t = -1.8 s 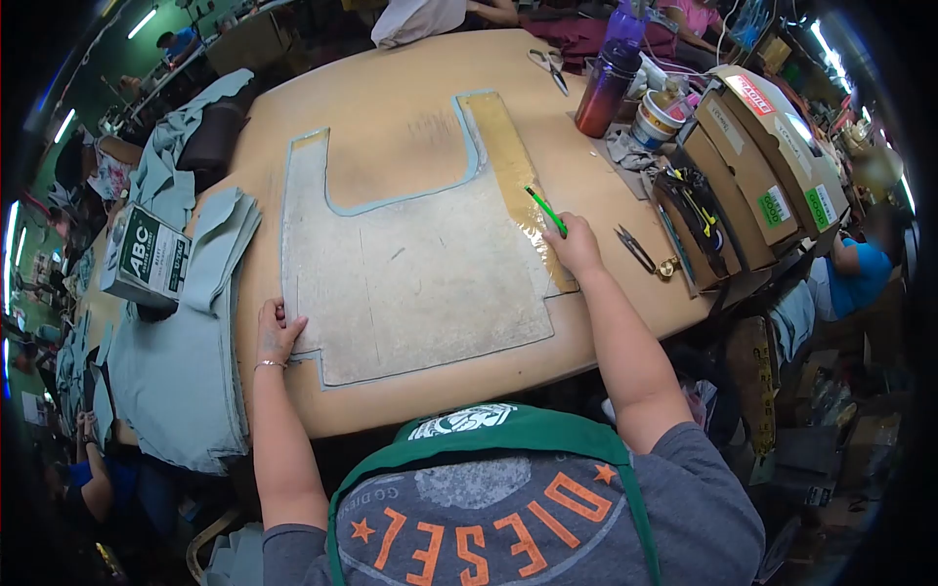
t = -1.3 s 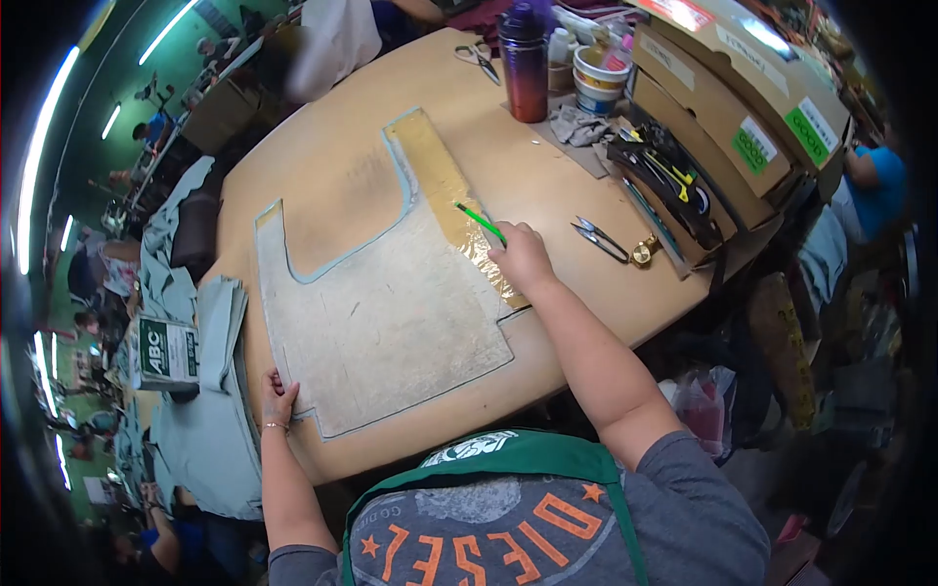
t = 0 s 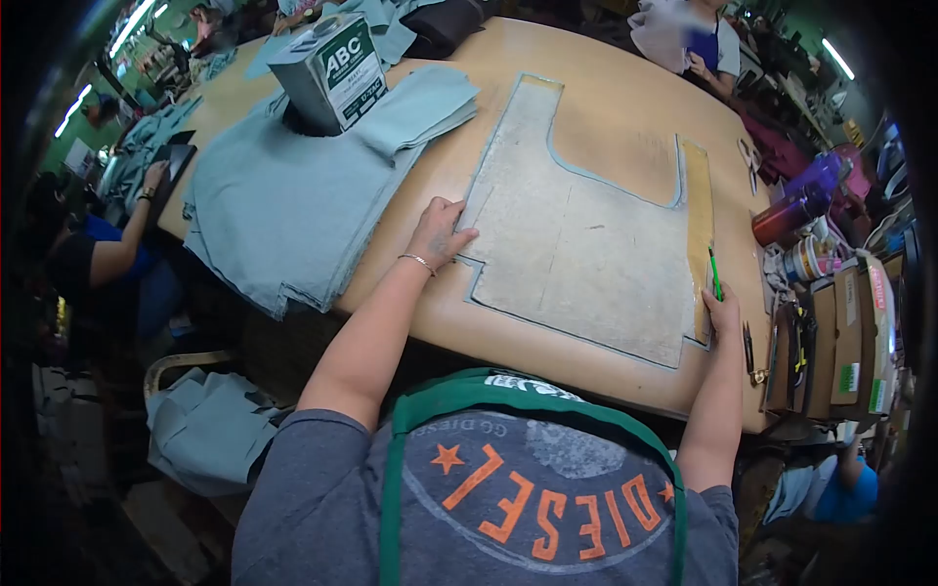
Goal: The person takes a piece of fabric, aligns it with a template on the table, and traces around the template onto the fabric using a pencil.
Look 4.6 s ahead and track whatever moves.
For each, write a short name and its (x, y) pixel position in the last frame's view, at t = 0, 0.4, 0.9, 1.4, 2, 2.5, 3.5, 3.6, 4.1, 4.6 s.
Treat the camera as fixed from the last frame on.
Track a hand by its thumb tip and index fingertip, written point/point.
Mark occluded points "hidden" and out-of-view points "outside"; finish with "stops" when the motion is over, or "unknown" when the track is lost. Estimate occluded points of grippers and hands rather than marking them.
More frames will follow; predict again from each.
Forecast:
green pencil: (715, 274) (715, 278) (713, 278) (572, 252) (487, 243) (519, 246) (502, 261) (501, 291) (518, 296) (681, 357)
right hand: (703, 291)/(710, 280) (703, 295)/(712, 281) (703, 293)/(713, 283) (547, 252)/(540, 255) (460, 245)/(464, 245) (483, 247)/(488, 249) (475, 271)/(483, 274) (475, 297)/(482, 298) (485, 293)/(489, 292) (655, 350)/(657, 350)

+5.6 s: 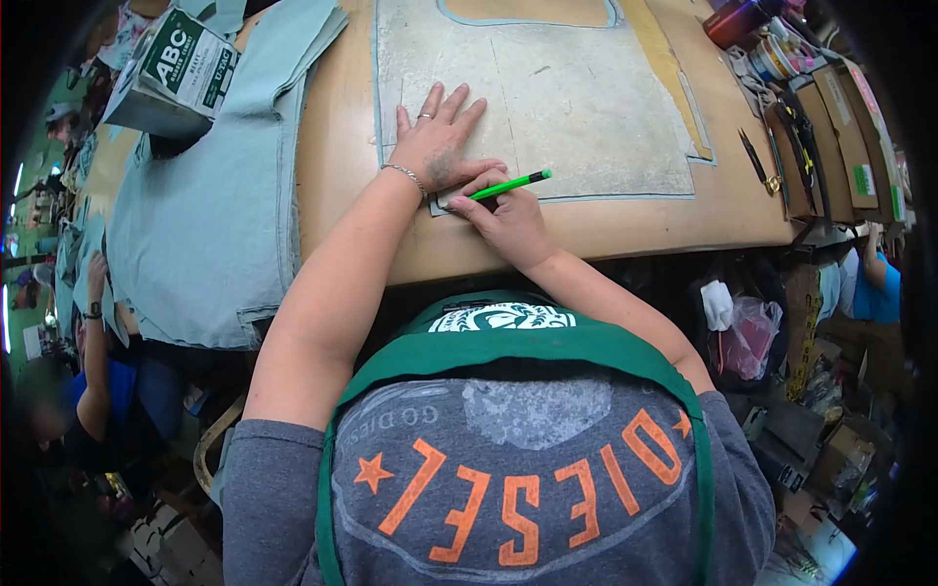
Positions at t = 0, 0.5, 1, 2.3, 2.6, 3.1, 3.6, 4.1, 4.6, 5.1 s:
green pencil: (501, 188) (704, 187) (705, 188) (495, 179) (581, 173) (748, 200) (740, 170) (761, 160) (726, 147) (747, 153)
left hand: (497, 170)/(478, 101) (496, 172)/(481, 102) (648, 190)/(653, 152) (476, 159)/(456, 111) (476, 161)/(456, 112) (472, 160)/(458, 114) (599, 230)/(608, 199) (691, 168)/(698, 147) unknown
right hand: (460, 203)/(468, 199) (666, 184)/(670, 186) (681, 187)/(685, 188) (452, 198)/(460, 195) (540, 184)/(546, 184) (729, 180)/(731, 185) (724, 152)/(724, 160) (745, 142)/(743, 152) (707, 144)/(708, 148) (726, 147)/(728, 151)

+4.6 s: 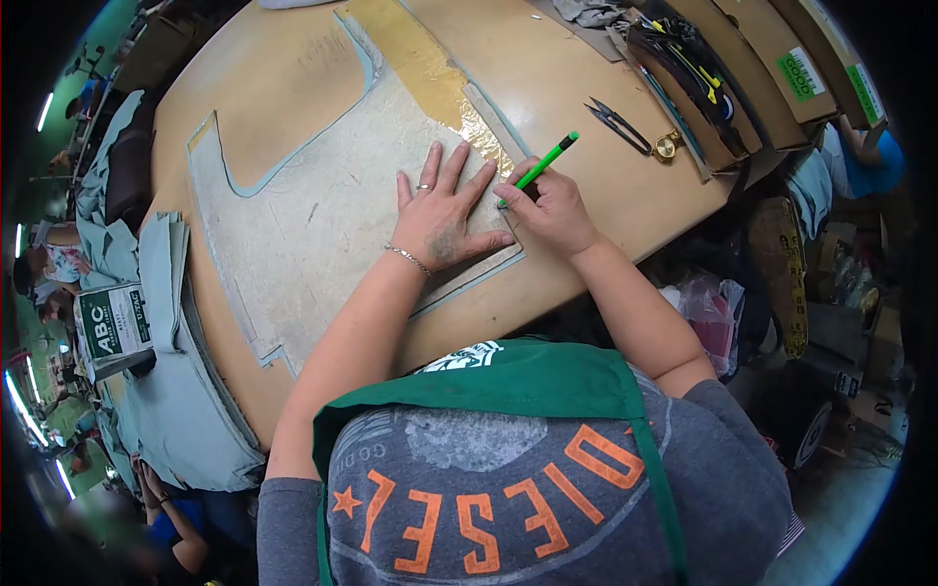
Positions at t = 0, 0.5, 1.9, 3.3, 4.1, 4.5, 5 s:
green pencil: (539, 168) (581, 152) (250, 340) (229, 320) (224, 312) (216, 303) (217, 282)
right hand: (504, 188)/(515, 186) (541, 168)/(550, 167) (248, 361)/(254, 354) (239, 347)/(242, 339) (235, 341)/(239, 330) (227, 334)/(231, 323) (222, 312)/(228, 299)

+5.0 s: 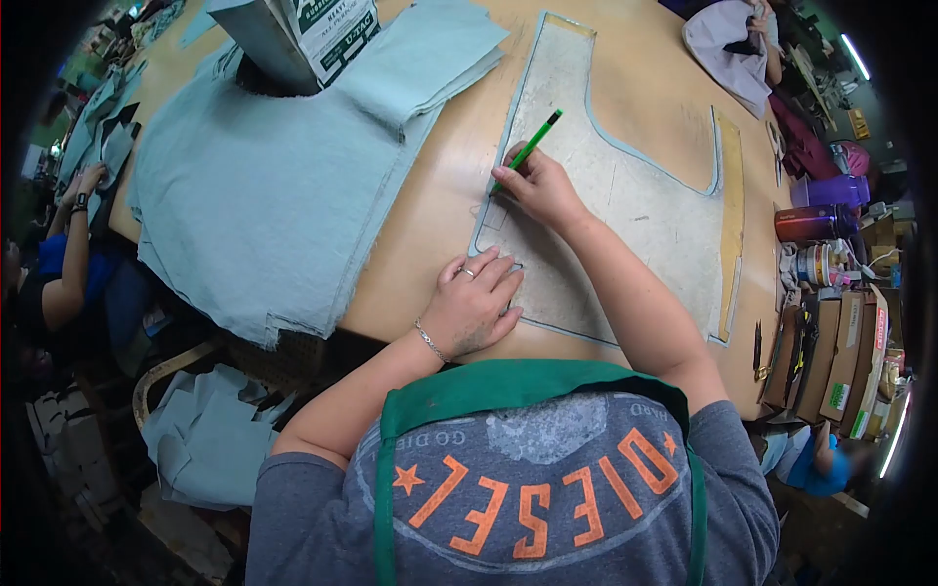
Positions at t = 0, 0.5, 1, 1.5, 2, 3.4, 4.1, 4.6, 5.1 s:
green pencil: (528, 149) (529, 112) (567, 9) (593, 76) (487, 183) (610, 24) (578, 13) (587, 11) (611, 28)
left hand: (516, 308)/(519, 275) (562, 264)/(572, 225) (563, 261)/(575, 220) (562, 272)/(573, 227) (555, 280)/(558, 241) (566, 215)/(567, 183) (598, 98)/(593, 71) (589, 87)/(586, 64) (599, 181)/(590, 141)
right hand: (495, 171)/(504, 168) (502, 137)/(510, 134) (544, 17)/(548, 20) (563, 81)/(564, 88) (470, 221)/(479, 216) (608, 33)/(607, 35) (579, 27)/(587, 27) (585, 26)/(588, 25) (597, 27)/(588, 39)

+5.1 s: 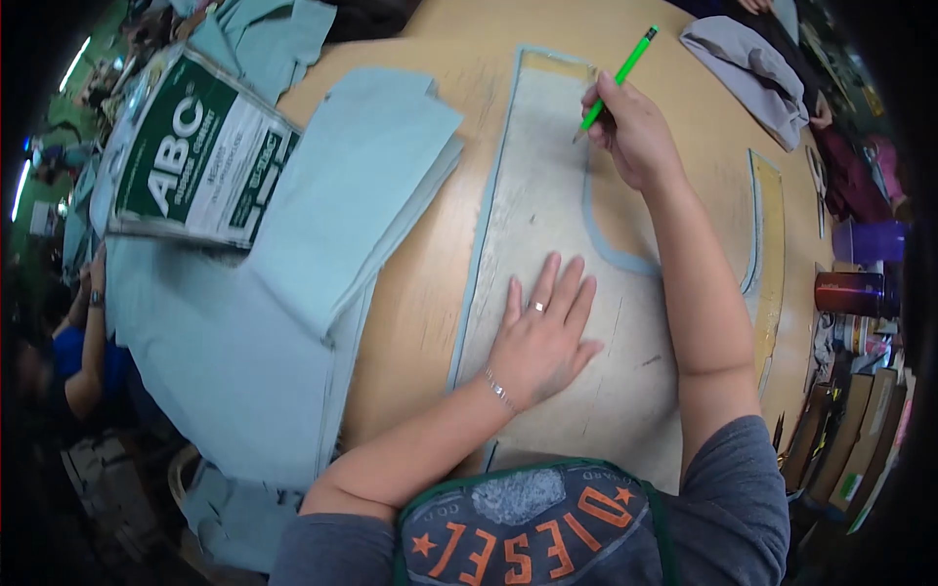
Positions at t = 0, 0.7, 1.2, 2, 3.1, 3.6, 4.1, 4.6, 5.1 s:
green pencil: (616, 82) (491, 264) (542, 66) (546, 53) (591, 36) (587, 27) (593, 21) (578, 17) (643, 73)
left hand: (594, 337)/(586, 276) (563, 401)/(554, 352) (563, 397)/(563, 337) (589, 254)/(578, 192) (590, 232)/(573, 168) (557, 104)/(539, 68) unknown
right hand: (594, 83)/(582, 103) (458, 315)/(470, 300) (508, 100)/(520, 95) (513, 78)/(525, 72) (553, 32)/(560, 39) (549, 32)/(557, 37) (557, 40)/(567, 39) (552, 38)/(564, 36) (611, 74)/(619, 79)

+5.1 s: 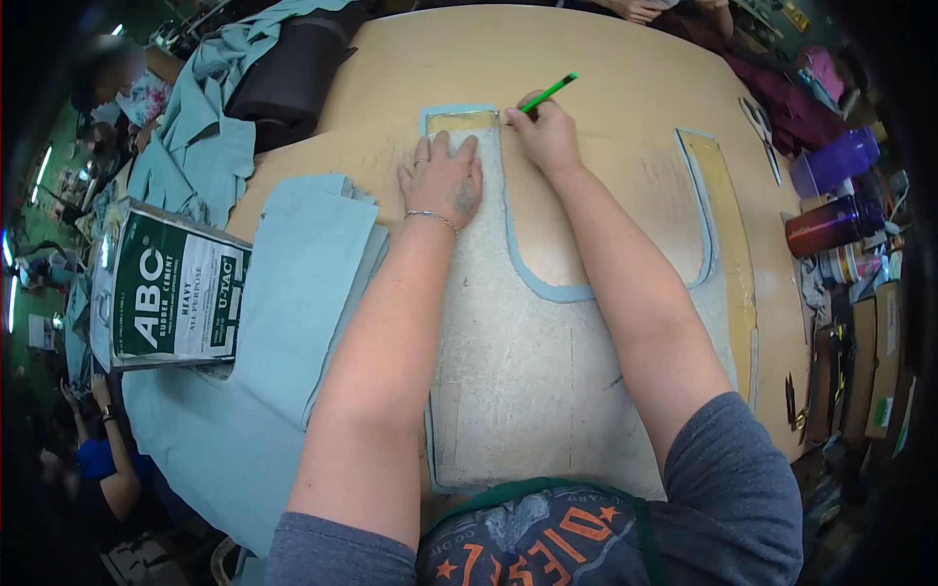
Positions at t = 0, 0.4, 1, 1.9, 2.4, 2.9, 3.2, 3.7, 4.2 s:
green pencil: (541, 98) (531, 222) (530, 247) (533, 191) (582, 281) (588, 277) (536, 221) (567, 149) (530, 80)
left hand: (475, 164)/(471, 141) (482, 183)/(473, 156) (491, 234)/(479, 197) unknown
right hand: (510, 112)/(521, 112) (507, 222)/(520, 216) (513, 252)/(521, 241) (509, 220)/(517, 211) (551, 300)/(562, 291) (553, 299)/(561, 289) (516, 258)/(523, 248) (549, 178)/(537, 178) (525, 107)/(520, 105)

